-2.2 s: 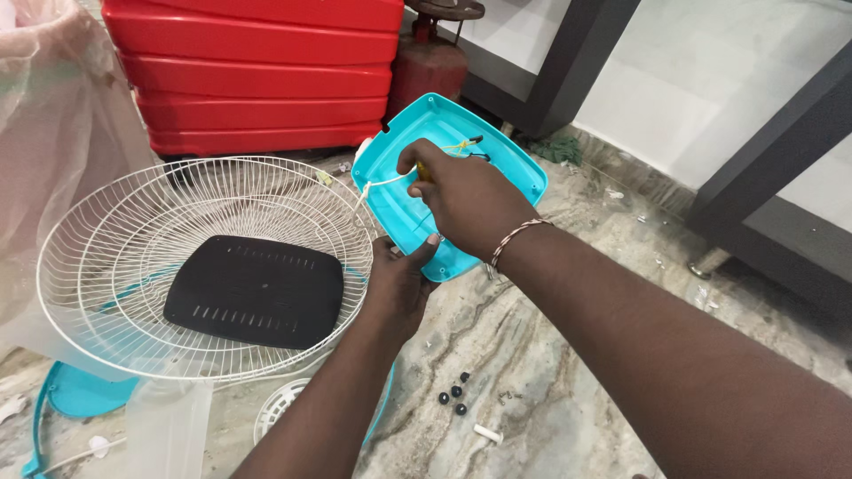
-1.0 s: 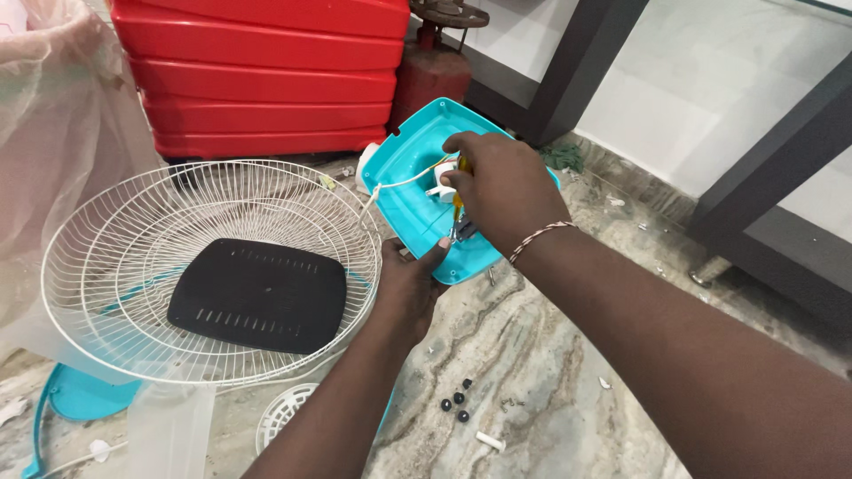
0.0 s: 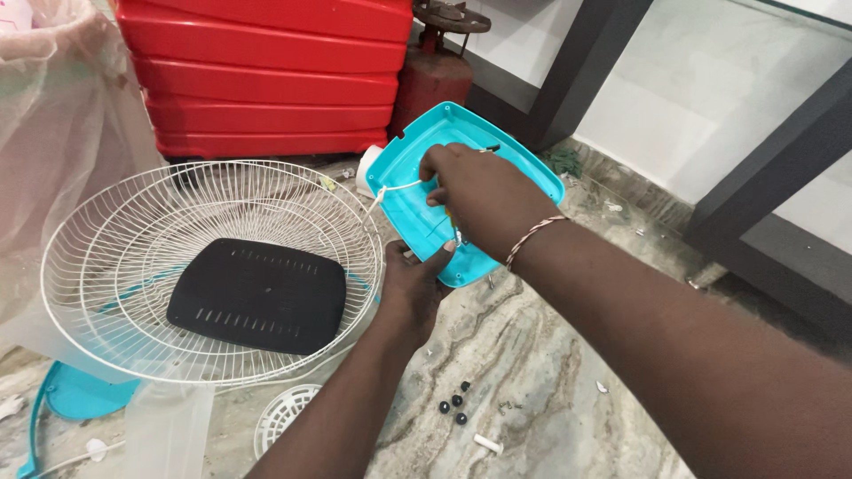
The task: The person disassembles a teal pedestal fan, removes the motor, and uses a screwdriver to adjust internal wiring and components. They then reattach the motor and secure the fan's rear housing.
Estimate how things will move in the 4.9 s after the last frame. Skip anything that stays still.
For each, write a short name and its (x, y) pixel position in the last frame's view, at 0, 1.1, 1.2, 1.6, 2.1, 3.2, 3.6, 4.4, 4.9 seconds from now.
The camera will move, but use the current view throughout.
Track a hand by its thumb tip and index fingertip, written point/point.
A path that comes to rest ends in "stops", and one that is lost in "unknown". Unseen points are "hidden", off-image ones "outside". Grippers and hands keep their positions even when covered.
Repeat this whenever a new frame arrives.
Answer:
yellow-handled screwdriver: (450, 214) hidden hidden hidden (432, 191) (429, 208) (437, 195) (427, 200) (425, 197)
right hand: (454, 209)/(433, 183) (444, 206)/(432, 176) (450, 202)/(433, 183) (435, 228)/(414, 210) (432, 211)/(429, 177) (436, 223)/(401, 204) (425, 218)/(418, 191) (435, 210)/(400, 199) (431, 205)/(397, 183)

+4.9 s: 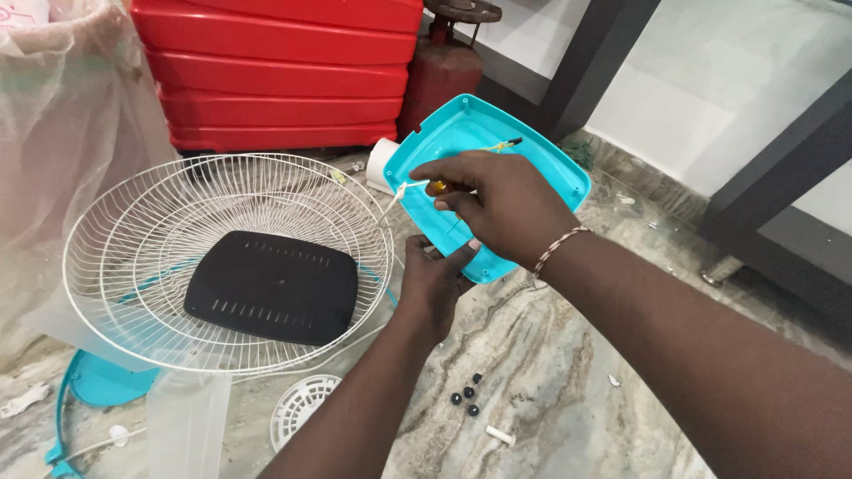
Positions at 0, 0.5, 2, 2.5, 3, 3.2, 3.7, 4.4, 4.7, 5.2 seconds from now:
yellow-handled screwdriver: (442, 189) (450, 199) (464, 201) (471, 198) (470, 187) (465, 191) (448, 189) (453, 188) (456, 199) (459, 187)
right hand: (447, 197)/(414, 174) (449, 211)/(417, 196) (458, 202)/(441, 169) (453, 202)/(448, 176) (469, 206)/(448, 179) (447, 203)/(433, 174) (446, 203)/(425, 175) (450, 203)/(439, 170) (454, 214)/(435, 192) (455, 202)/(435, 168)

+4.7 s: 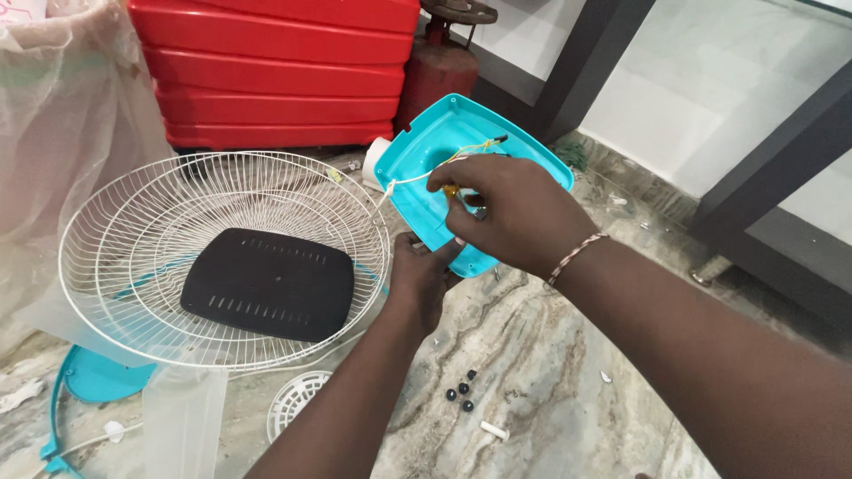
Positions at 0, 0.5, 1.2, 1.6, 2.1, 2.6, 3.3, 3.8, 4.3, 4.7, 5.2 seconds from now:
teal fan base with wiring: (471, 184) (472, 184) (475, 183) (480, 179) (479, 178) (478, 177) (478, 176) (479, 172) (490, 178) (519, 171) (527, 165)
yellow-handled screwdriver: (453, 194) (456, 182) (448, 181) (440, 179) (438, 177) (430, 178) (432, 173) (431, 177) (434, 177) (504, 165) (562, 148)
left hand: (460, 237)/(432, 231) (464, 237)/(433, 232) (466, 236)/(441, 229) (464, 227)/(447, 227) (465, 229)/(455, 227) (460, 229)/(441, 223) (466, 228)/(449, 221) (465, 225)/(449, 217) (477, 234)/(463, 222) (516, 224)/(506, 218) (526, 215)/(521, 213)
right hand: (451, 210)/(432, 187) (452, 197)/(432, 164) (438, 200)/(427, 169) (442, 189)/(417, 166) (442, 190)/(421, 153) (429, 187)/(413, 152) (439, 193)/(417, 170) (431, 189)/(411, 166) (439, 189)/(419, 176) (505, 179)/(489, 165) (556, 166)/(548, 146)

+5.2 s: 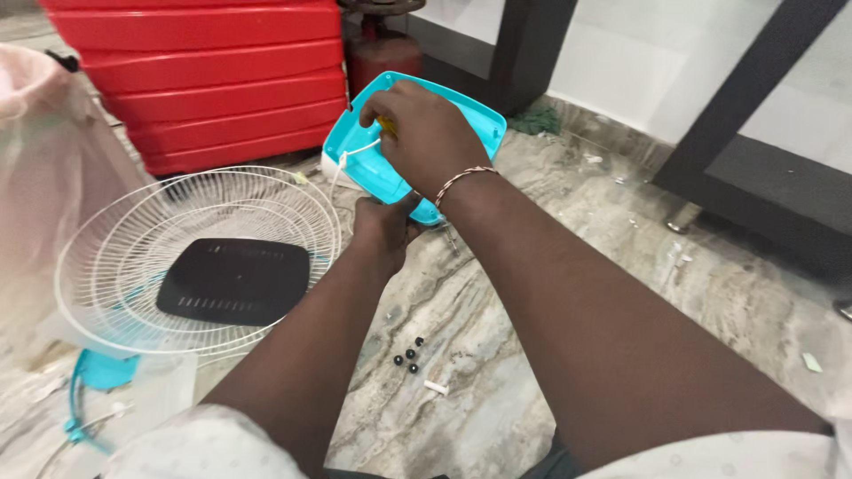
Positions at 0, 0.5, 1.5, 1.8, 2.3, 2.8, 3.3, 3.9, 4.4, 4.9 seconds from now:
teal fan base with wiring: (413, 144) (411, 145) (424, 146) (416, 145) (420, 143) (406, 166) (390, 188) (393, 188) (392, 192) (386, 218)
yellow-handled screwdriver: (386, 126) (405, 118) (404, 130) (499, 86) (484, 195) (474, 210) (466, 219) (471, 221) (471, 222) (464, 227)
left hand: (419, 189)/(419, 188) (419, 189)/(414, 184) (431, 201)/(422, 197) (431, 190)/(424, 182) (434, 188)/(424, 185) (427, 212)/(416, 204) (420, 229)/(401, 228) (428, 232)/(409, 224) (439, 234)/(423, 237) (427, 257)/(423, 272)
right hand: (386, 143)/(370, 127) (396, 132)/(386, 110) (399, 141)/(386, 87) (488, 85)/(506, 47) (447, 181)/(468, 193) (436, 202)/(452, 202) (430, 215)/(442, 217) (442, 211)/(453, 222) (446, 215)/(458, 223) (436, 226)/(455, 230)

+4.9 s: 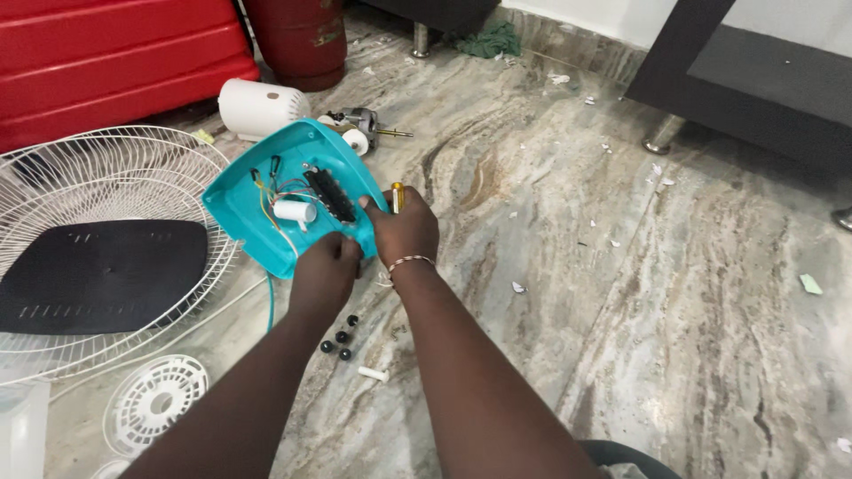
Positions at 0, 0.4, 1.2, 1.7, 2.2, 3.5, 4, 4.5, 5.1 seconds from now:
teal fan base with wiring: (296, 197) (302, 212) (328, 229) (329, 223) (325, 230) (330, 233) (331, 231) (338, 234) (339, 232)
yellow-handled screwdriver: (397, 198) (398, 209) (421, 236) (425, 222) (375, 224) (383, 239) (381, 238) (379, 243) (384, 254)
left hand: (353, 240)/(354, 256) (330, 308)/(328, 307) (330, 287)/(327, 286) (349, 208)/(361, 157) (357, 217)/(370, 167) (369, 215)/(384, 180) (368, 215)/(383, 180) (374, 213)/(388, 181) (377, 213)/(386, 178)
right hand: (360, 201)/(387, 202) (363, 213)/(390, 210) (397, 243)/(416, 244) (411, 219)/(427, 224) (375, 227)/(388, 235) (392, 232)/(389, 247) (389, 235)/(383, 250) (380, 238)/(369, 249) (386, 254)/(388, 236)

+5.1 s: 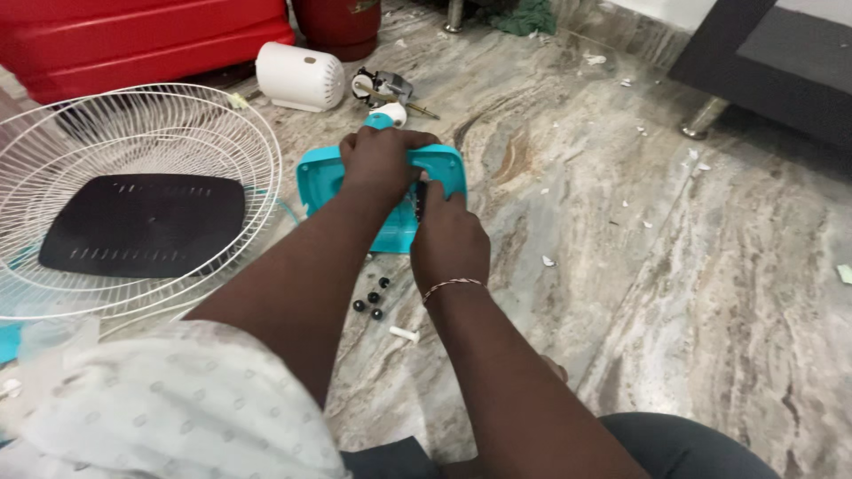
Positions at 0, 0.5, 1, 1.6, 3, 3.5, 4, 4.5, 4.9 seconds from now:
yellow-handled screwdriver: (428, 221) (432, 231) (432, 227) (433, 224) (422, 239) (423, 195) (427, 232) (429, 192) (429, 232)
right hand: (432, 220)/(434, 202) (426, 202)/(423, 202) (434, 208)/(432, 215) (429, 196)/(423, 187) (419, 198)/(408, 202) (421, 197)/(419, 196) (427, 194)/(416, 198) (426, 193)/(431, 200) (427, 190)/(417, 188)

